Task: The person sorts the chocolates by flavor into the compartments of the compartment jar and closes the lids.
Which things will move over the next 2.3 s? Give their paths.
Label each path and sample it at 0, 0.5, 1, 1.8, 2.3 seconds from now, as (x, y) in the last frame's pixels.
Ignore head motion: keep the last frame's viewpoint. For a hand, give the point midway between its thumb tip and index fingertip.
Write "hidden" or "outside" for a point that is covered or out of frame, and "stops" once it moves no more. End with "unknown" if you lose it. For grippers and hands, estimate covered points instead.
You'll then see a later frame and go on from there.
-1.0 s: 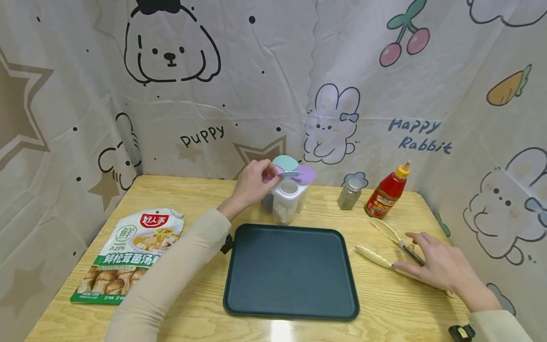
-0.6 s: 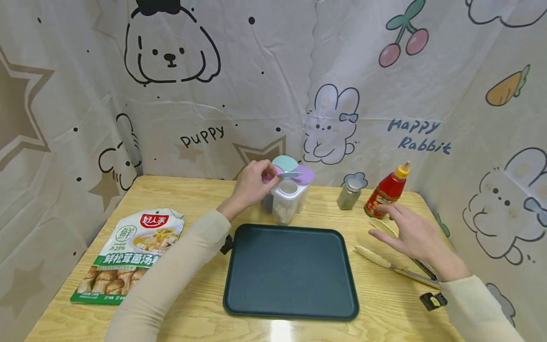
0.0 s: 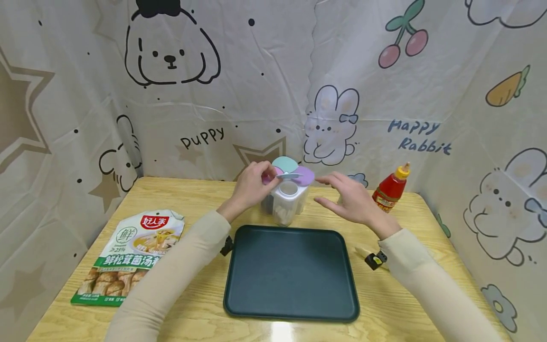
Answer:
light blue flip lid of the compartment jar: (289, 177) (289, 176) (287, 182) (287, 187) (287, 188)
left hand: (277, 178) (277, 178) (283, 184) (283, 193) (283, 194)
right hand: (315, 190) (294, 178) (291, 185) (291, 196) (292, 198)

